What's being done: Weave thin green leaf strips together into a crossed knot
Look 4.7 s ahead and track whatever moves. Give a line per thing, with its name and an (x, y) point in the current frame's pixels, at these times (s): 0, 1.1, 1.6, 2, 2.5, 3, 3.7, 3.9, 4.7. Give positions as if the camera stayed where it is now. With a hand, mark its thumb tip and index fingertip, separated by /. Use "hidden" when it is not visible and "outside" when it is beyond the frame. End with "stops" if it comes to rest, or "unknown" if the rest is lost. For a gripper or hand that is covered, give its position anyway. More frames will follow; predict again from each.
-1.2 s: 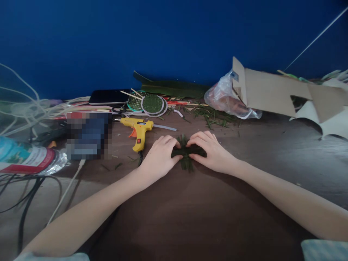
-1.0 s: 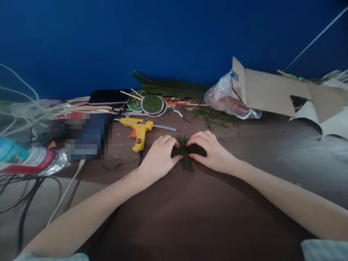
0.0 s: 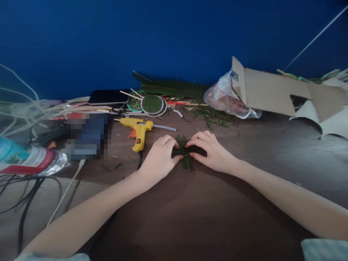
left hand: (179, 156)/(177, 151) (171, 153)/(177, 158) (173, 156)/(181, 163) (174, 157)/(176, 155) (181, 160)/(178, 156) (182, 160)/(179, 156) (175, 155)/(175, 154) stops
right hand: (192, 152)/(187, 149) (203, 147)/(199, 156) (204, 144)/(194, 151) (192, 160)/(192, 157) (194, 154)/(193, 150) (191, 155)/(189, 149) (192, 152)/(192, 154) (189, 153)/(190, 155) (189, 153)/(188, 154)

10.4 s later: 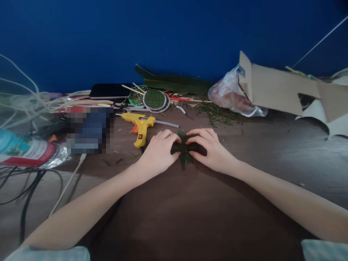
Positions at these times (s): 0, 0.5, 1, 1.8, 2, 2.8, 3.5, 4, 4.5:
left hand: (177, 151)/(179, 145) (178, 152)/(180, 146) (177, 152)/(180, 147) (183, 151)/(186, 149) (184, 152)/(188, 150) (183, 152)/(189, 151) (183, 152)/(188, 148) (183, 152)/(188, 149) (184, 154)/(186, 155)
right hand: (192, 150)/(188, 146) (192, 150)/(188, 147) (192, 150)/(188, 147) (196, 146)/(193, 145) (197, 145)/(193, 146) (199, 146)/(191, 150) (200, 147)/(195, 151) (199, 149)/(195, 154) (218, 125)/(216, 124)

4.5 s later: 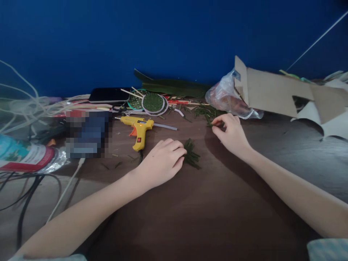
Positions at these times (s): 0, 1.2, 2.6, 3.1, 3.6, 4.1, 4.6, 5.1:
single thin green leaf strip: (213, 124) (199, 128) (187, 135) (179, 140) (180, 146) (180, 145) (180, 142) (188, 134)
left hand: (182, 158)/(184, 158) (179, 150)/(180, 148) (185, 154)/(183, 142) (184, 154)/(181, 142) (184, 153)/(183, 142) (184, 154)/(184, 146) stops
right hand: (215, 128)/(213, 127) (205, 131)/(205, 133) (197, 136)/(198, 140) (196, 139)/(193, 143) (197, 143)/(190, 144) (198, 142)/(194, 143) (196, 142)/(198, 144) (201, 136)/(202, 140)

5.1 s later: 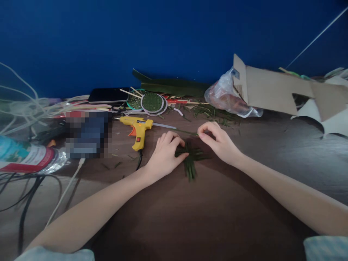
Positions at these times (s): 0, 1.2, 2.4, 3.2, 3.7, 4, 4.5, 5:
single thin green leaf strip: (188, 133) (198, 147) (197, 147) (190, 145) hidden hidden hidden hidden
right hand: (200, 135)/(201, 139) (198, 145)/(202, 149) (198, 145)/(202, 149) (194, 145)/(194, 147) (194, 149)/(191, 145) stops

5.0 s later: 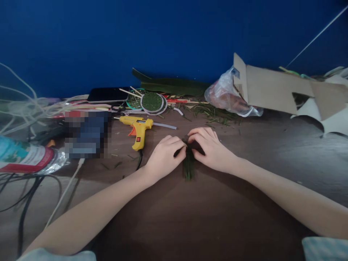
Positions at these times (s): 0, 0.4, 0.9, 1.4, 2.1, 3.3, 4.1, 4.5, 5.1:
woven cross of green leaf strips: (189, 155) (189, 155) (189, 155) (189, 155) (189, 155) (190, 153) (186, 148) stops
left hand: (184, 147)/(186, 152) (184, 147)/(186, 151) (182, 150)/(187, 150) (182, 149)/(187, 149) (181, 148)/(186, 150) (184, 154)/(185, 152) (175, 148)/(179, 145) (178, 145)/(180, 145) (178, 147)/(181, 144)
right hand: (195, 149)/(191, 147) (194, 149)/(194, 150) (194, 150)/(196, 150) (197, 141)/(196, 147) (193, 149)/(194, 150) (200, 143)/(193, 148) (199, 146)/(195, 150) (194, 145)/(192, 145) (192, 146)/(190, 144)

